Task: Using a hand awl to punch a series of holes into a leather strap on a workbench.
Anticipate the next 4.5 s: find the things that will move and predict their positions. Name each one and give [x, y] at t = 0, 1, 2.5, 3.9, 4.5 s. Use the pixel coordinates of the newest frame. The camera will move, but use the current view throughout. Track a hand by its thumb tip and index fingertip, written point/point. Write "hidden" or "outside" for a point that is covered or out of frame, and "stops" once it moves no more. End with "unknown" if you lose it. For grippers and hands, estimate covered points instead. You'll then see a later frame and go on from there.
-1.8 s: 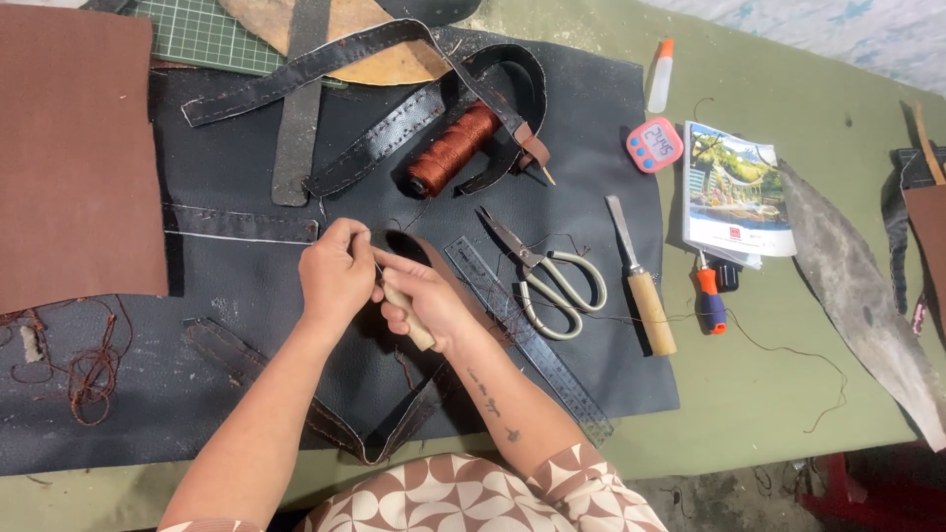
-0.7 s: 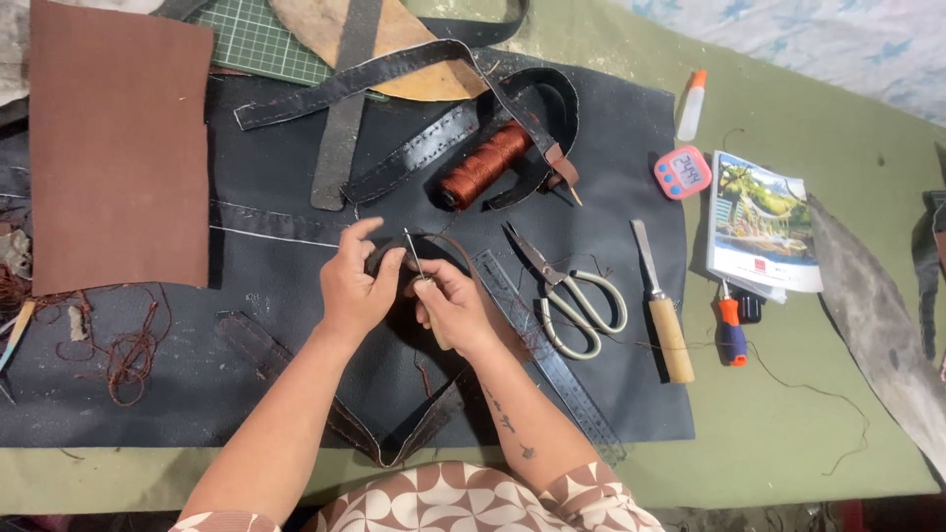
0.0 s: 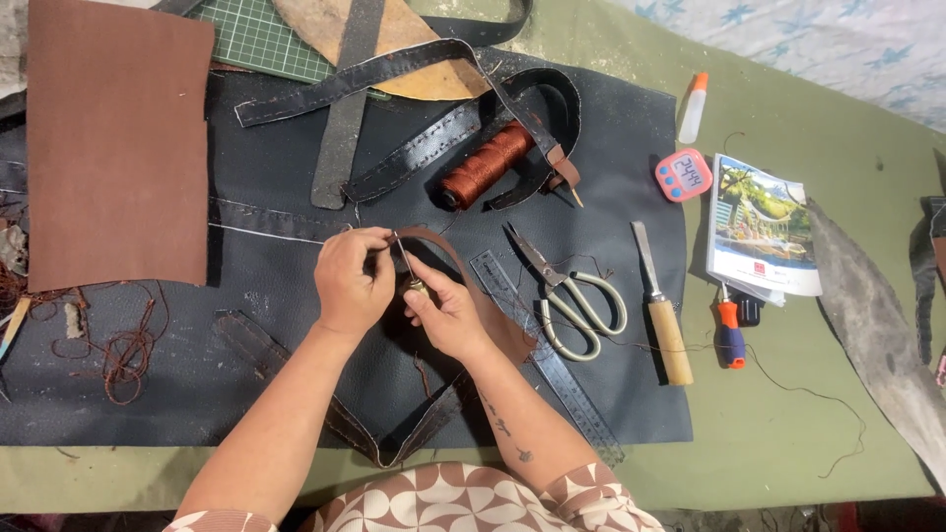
brown and black leather strap: [463, 267] [468, 276] [461, 270] [462, 288] [468, 285]

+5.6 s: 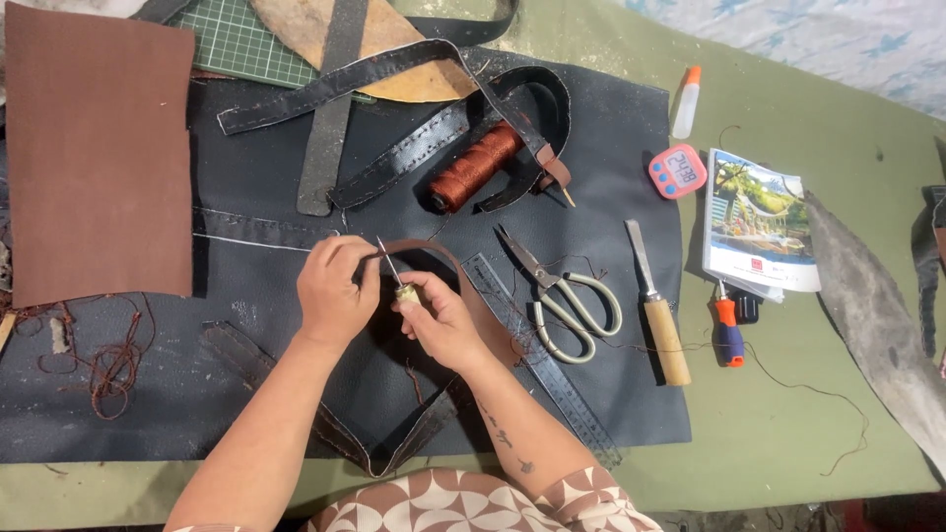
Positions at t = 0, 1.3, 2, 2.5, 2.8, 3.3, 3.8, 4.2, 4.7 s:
brown and black leather strap: [457, 270] [444, 267] stops
left hand: [373, 252]/[375, 253] [370, 246]/[366, 247] [357, 239]/[359, 250] [394, 263]/[393, 254] [369, 248]/[380, 245] [376, 252]/[373, 243] [373, 251]/[361, 238] [370, 250]/[359, 241] [365, 246]/[361, 229]

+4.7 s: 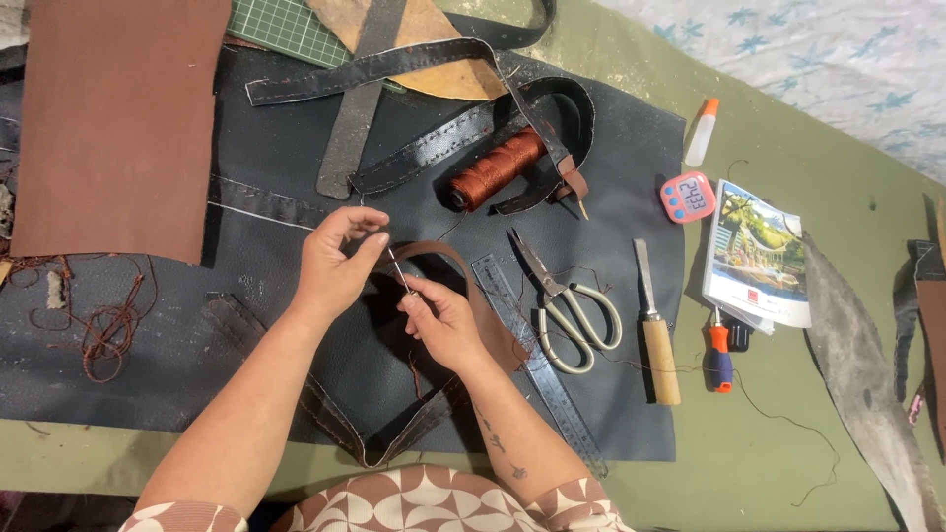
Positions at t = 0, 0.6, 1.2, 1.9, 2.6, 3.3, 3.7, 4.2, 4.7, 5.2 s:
left hand: [385, 236]/[383, 218] [412, 274]/[413, 236] [407, 255]/[406, 247] [371, 229]/[375, 225] [404, 250]/[407, 257] [394, 251]/[411, 247] [402, 256]/[411, 259] [407, 249]/[410, 256] [400, 248]/[403, 243] [397, 266]/[399, 251]

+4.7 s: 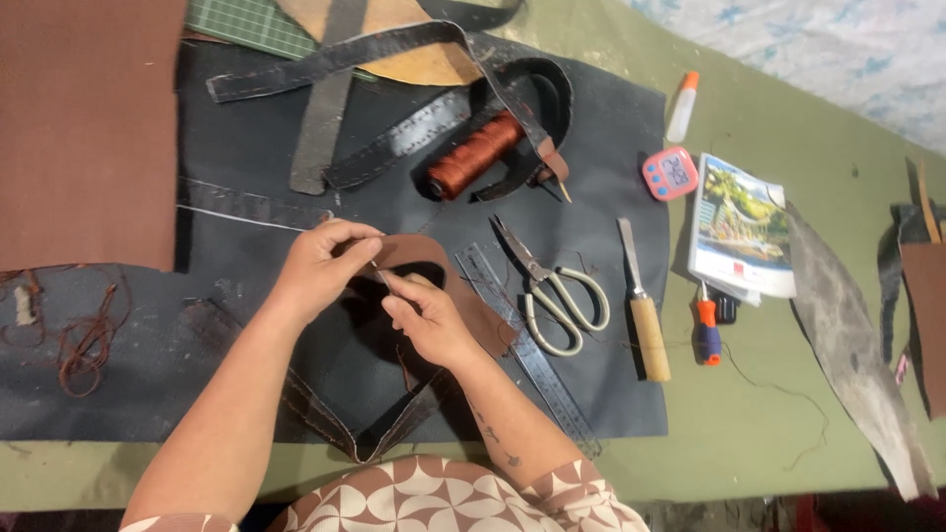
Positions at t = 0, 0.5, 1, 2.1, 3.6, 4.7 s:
wooden-handled awl: [393, 296] [396, 303] [394, 309] [391, 303] [412, 317] [399, 291]
brown and black leather strap: [430, 256] [438, 265] [438, 273] [437, 272] [453, 253] [453, 257]
left hand: [378, 242]/[381, 237] [377, 261]/[378, 244] [373, 263]/[379, 248] [379, 248]/[380, 247] [377, 247]/[385, 262] [363, 245]/[373, 250]
right hand: [390, 298]/[383, 269] [393, 308]/[376, 287] [387, 313]/[374, 290] [394, 306]/[380, 288] [405, 293]/[386, 270] [398, 298]/[391, 274]

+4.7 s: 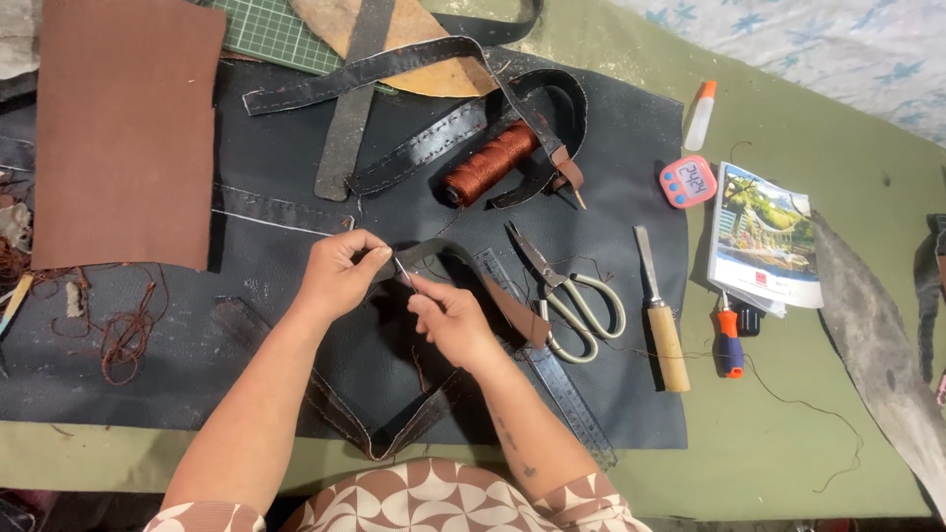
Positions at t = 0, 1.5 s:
wooden-handled awl: [415, 293] [415, 334]
brown and black leather strap: [467, 260] [457, 227]
left hand: [382, 247]/[391, 252] [364, 232]/[372, 238]
right hand: [414, 299]/[408, 277] [412, 308]/[394, 297]

